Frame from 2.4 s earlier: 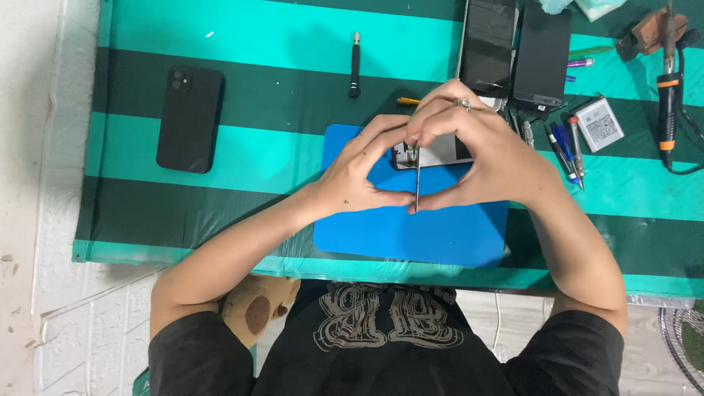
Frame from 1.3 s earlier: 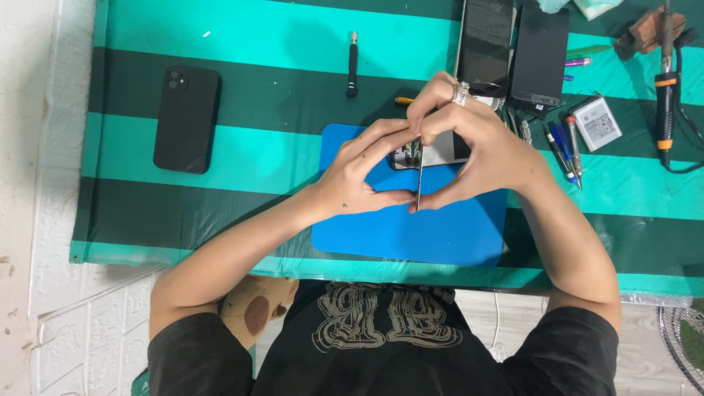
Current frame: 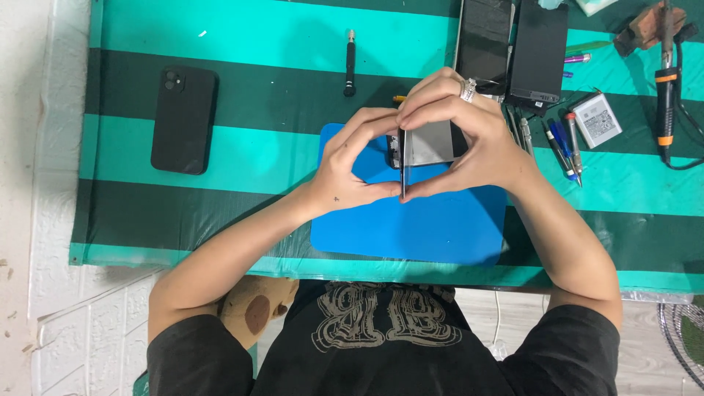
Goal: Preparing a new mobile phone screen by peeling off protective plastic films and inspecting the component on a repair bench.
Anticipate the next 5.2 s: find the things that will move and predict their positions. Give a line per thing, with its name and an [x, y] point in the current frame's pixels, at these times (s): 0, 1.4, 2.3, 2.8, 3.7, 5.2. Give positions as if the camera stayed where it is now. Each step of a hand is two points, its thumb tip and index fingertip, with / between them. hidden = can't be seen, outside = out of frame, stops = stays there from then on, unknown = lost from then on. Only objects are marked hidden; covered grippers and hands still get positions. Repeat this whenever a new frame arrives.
right hand: [401, 203]/[403, 129] [414, 197]/[395, 147] [400, 195]/[390, 142] [405, 180]/[388, 135] [409, 178]/[386, 131] [403, 182]/[390, 120]

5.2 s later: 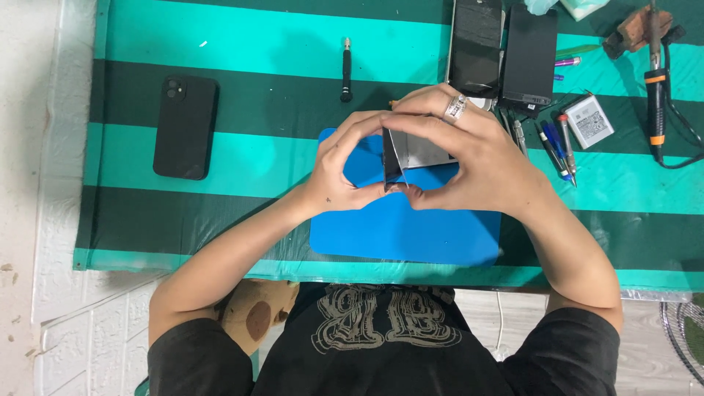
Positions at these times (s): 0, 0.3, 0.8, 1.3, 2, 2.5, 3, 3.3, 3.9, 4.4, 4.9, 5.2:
black glass phone screen: [392, 156] [389, 157] [388, 152] [388, 152] [381, 145] [375, 138] [370, 134] [378, 139] stops
white and silver screen backing sheet: [399, 156] [396, 155] [403, 154] [409, 152] [418, 142] [428, 132] [435, 123] [418, 137] [413, 136] [429, 137] [435, 133] [440, 133]
left hand: [398, 184]/[388, 119] [398, 180]/[387, 120] [396, 188]/[386, 118] [399, 190]/[385, 117] [393, 185]/[377, 109] [383, 172]/[367, 100] [380, 164]/[361, 95] [387, 178]/[370, 104] [388, 173]/[372, 99] [385, 173]/[371, 99] [383, 171]/[368, 100] [379, 169]/[364, 99]
right hand: [398, 182]/[382, 122] [393, 183]/[381, 120] [397, 186]/[396, 118] [402, 183]/[405, 115] [412, 172]/[420, 98] [428, 159]/[436, 80] [445, 157]/[455, 56] [399, 182]/[394, 102] [385, 173]/[394, 115] [392, 173]/[407, 118] [391, 169]/[405, 118] [392, 163]/[402, 116]

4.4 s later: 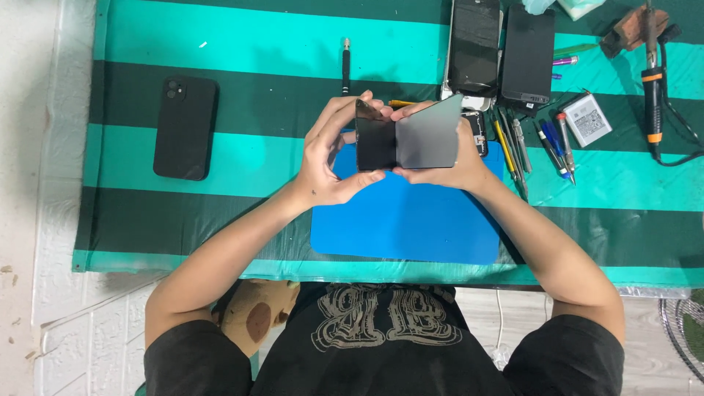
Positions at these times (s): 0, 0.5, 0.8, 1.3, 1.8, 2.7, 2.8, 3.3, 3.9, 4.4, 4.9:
black glass phone screen: [375, 140] [373, 139] [373, 139] [370, 134] [361, 131] [361, 123] [361, 123] [359, 118] [365, 122] [365, 122] [360, 125]
white and silver screen backing sheet: [428, 136] [434, 133] [439, 132] [445, 131] [460, 141] [470, 138] [472, 144] [469, 144] [465, 130] stops
left hand: [385, 172]/[370, 99] [382, 170]/[367, 99] [379, 168]/[363, 99] [375, 163]/[359, 92] [371, 162]/[354, 88] [363, 157]/[349, 79] [363, 159]/[349, 81] [371, 156]/[344, 71] [366, 153]/[361, 77] [365, 155]/[360, 76] [350, 144]/[355, 85]
right hand: [392, 173]/[406, 117] [390, 169]/[404, 117] [391, 162]/[401, 116] [391, 167]/[403, 115] [400, 176]/[428, 126] [428, 172]/[431, 123] [428, 176]/[433, 121] [433, 167]/[452, 112] [453, 136]/[464, 115] [451, 135]/[464, 113] [459, 130]/[472, 112]

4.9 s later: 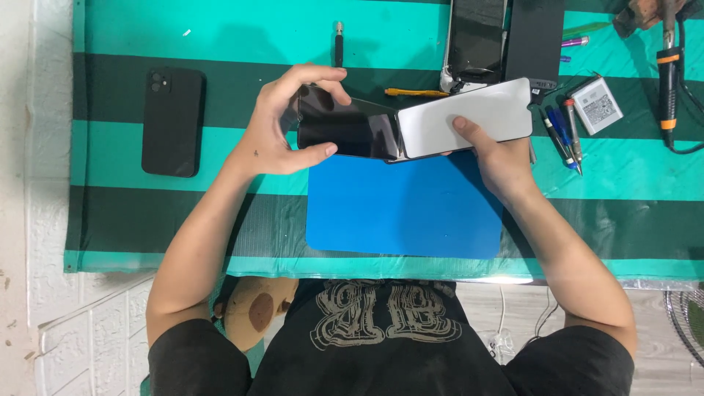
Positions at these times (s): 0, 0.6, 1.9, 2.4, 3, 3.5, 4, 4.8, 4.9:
black glass phone screen: [347, 124] [348, 128] [333, 127] [325, 135] [330, 137] [319, 144] stops
white and silver screen backing sheet: [464, 120] [463, 116] [461, 118] [447, 121] [436, 117] [358, 123] [329, 130] [333, 118] [333, 118]
left hand: [340, 142]/[343, 77] [342, 149]/[345, 84] [305, 110]/[322, 62] [316, 135]/[321, 75] [321, 168]/[329, 110] [381, 173]/[343, 75] [360, 159]/[349, 98] [366, 144]/[362, 146] [363, 145]/[366, 131]
right hand: [459, 121]/[474, 100] [455, 126]/[470, 100] [466, 120]/[469, 100] [468, 124]/[470, 101] [458, 121]/[485, 69] [359, 118]/[339, 80] [358, 300]/[341, 301] [388, 153]/[387, 153] [386, 151]/[388, 152]

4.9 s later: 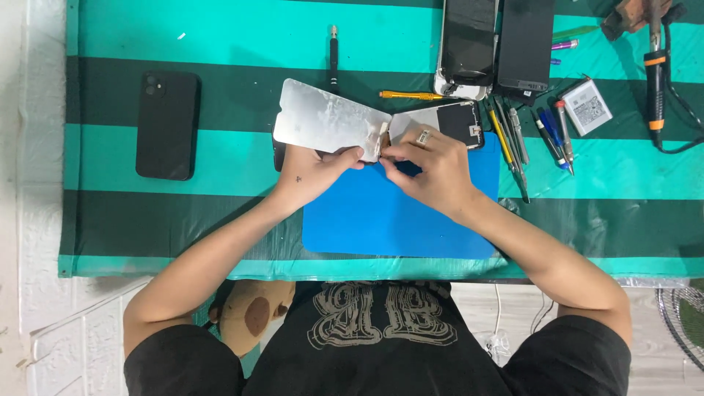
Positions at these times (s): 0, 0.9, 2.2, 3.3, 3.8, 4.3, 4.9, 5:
black glass phone screen: [313, 148] [313, 148] [313, 148] [313, 148] [313, 148] [313, 148] [351, 144] [351, 144]
white and silver screen backing sheet: [330, 121] [367, 131] [410, 137] [414, 140] [415, 138] [433, 120] [443, 91] [443, 92]
left hand: [360, 148]/[363, 133] [387, 169]/[371, 94] [435, 173]/[433, 88] [434, 181]/[438, 105] [426, 165]/[435, 104] [380, 165]/[399, 84] [376, 166]/[387, 100] [379, 167]/[384, 108]
right hand: [384, 153]/[385, 154] [376, 161]/[376, 134] [437, 175]/[439, 162] [439, 175]/[438, 156] [429, 181]/[439, 153] [401, 156]/[415, 130] [437, 117]/[443, 86] [441, 114]/[444, 87]

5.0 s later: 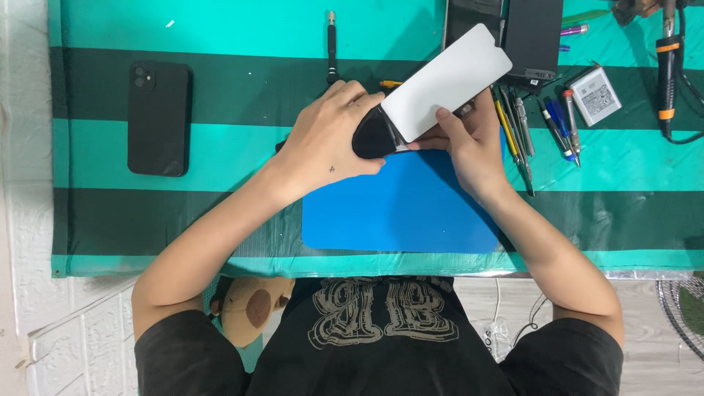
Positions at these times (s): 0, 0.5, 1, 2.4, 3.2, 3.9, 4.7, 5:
white and silver screen backing sheet: [445, 84] [457, 79] [445, 80] [449, 80] [427, 70] [420, 71] [425, 71] [419, 72]
left hand: [379, 162]/[383, 101] [380, 160]/[375, 103] [381, 130]/[383, 106] [402, 142]/[402, 146] [407, 146]/[408, 147] [401, 143]/[402, 153] [402, 144]/[403, 154] [405, 149]/[404, 156]
right hand: [443, 108]/[447, 78] [453, 112]/[488, 66] [439, 114]/[452, 81] [408, 150]/[456, 81] [403, 148]/[418, 97] [405, 141]/[414, 102] [406, 142]/[415, 108] [405, 148]/[412, 111]

